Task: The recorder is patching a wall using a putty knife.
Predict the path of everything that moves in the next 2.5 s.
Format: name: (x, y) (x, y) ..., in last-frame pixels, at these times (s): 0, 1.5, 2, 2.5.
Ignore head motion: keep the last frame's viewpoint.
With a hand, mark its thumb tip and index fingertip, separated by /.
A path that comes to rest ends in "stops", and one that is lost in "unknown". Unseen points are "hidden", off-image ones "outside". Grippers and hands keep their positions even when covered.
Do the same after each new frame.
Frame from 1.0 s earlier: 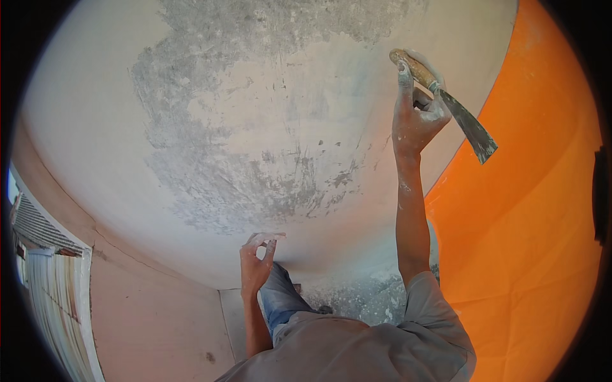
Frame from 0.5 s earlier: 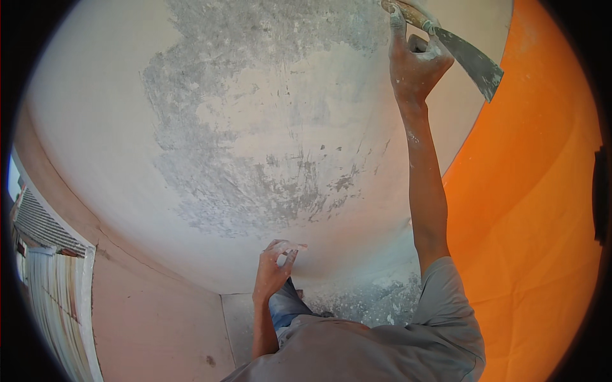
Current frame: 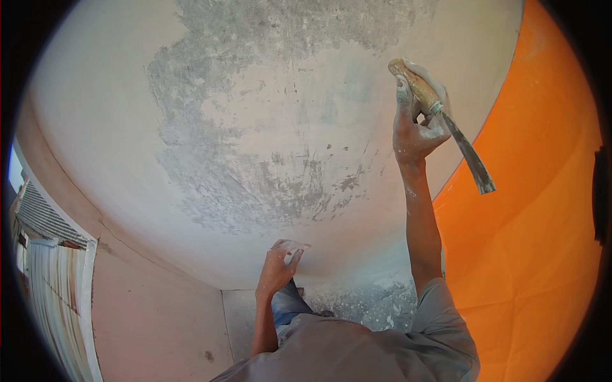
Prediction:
putty knife with wooden handle: (442, 115) (445, 64) outside (456, 67)
left hand: (300, 252)/(307, 247) (296, 266)/(302, 263) (292, 266)/(297, 263) (283, 267)/(289, 262)
right hand: (401, 77)/(414, 67) (404, 49)/(415, 48) outside (390, 35)/(408, 28)

